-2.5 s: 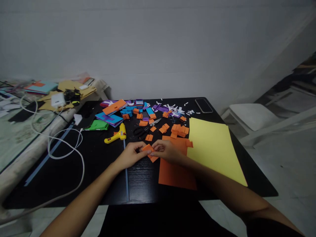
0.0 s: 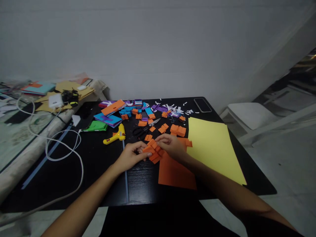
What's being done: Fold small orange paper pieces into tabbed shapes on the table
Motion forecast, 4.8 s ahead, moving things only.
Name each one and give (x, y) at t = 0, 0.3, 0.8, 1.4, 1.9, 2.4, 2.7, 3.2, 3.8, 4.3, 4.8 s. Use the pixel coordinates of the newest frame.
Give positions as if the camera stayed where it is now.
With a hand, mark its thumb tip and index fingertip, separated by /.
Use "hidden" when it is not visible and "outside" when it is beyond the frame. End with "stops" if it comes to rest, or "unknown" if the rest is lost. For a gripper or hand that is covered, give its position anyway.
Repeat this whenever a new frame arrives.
folded orange paper piece: (152, 154) (151, 152) (150, 150) (150, 150) (148, 148) (149, 147) (150, 148) (150, 149) (179, 124) (177, 128) (176, 128)
left hand: (152, 154)/(149, 152) (150, 151)/(148, 150) (150, 148)/(146, 148) (149, 148)/(143, 146) (148, 146)/(145, 143) (151, 151)/(150, 142) (152, 153)/(151, 142) (153, 155)/(153, 144) (153, 153)/(154, 145) (153, 152)/(152, 153) (150, 148)/(149, 151)
right hand: (157, 143)/(156, 142) (156, 143)/(154, 142) (153, 146)/(153, 143) (153, 147)/(153, 143) (149, 156)/(150, 145) (152, 150)/(153, 144) (153, 150)/(154, 144) (153, 153)/(157, 148) (180, 122)/(183, 123) (180, 129)/(181, 128) (175, 128)/(175, 126)

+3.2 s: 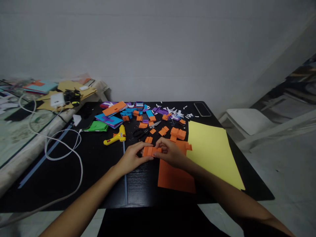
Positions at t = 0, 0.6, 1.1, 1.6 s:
folded orange paper piece: (151, 151) (179, 127) (177, 131) (177, 131)
left hand: (153, 158)/(153, 146) (153, 156)/(154, 147) (153, 154)/(152, 155) (150, 150)/(149, 153)
right hand: (153, 155)/(157, 150) (180, 126)/(184, 126) (180, 132)/(181, 132) (176, 131)/(175, 129)

